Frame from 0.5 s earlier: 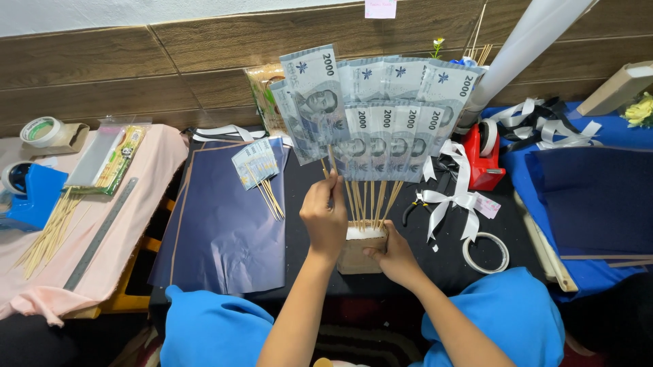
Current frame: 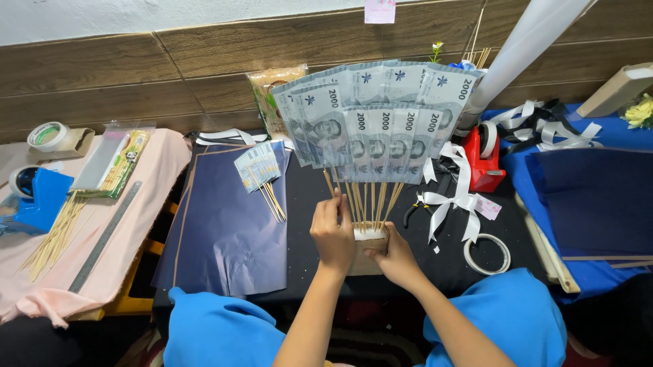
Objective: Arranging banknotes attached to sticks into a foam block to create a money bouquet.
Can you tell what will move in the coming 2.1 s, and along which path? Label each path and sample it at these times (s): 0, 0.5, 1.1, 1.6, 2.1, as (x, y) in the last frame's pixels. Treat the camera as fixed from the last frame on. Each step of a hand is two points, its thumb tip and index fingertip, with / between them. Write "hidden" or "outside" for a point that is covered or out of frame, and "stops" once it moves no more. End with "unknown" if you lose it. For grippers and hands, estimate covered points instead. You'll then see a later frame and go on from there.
2000 banknote on a wooden stick: (325, 131) (327, 142) (326, 146) stops
left hand: (341, 196)/(343, 199) (341, 206)/(344, 209) (342, 208)/(347, 211) stops

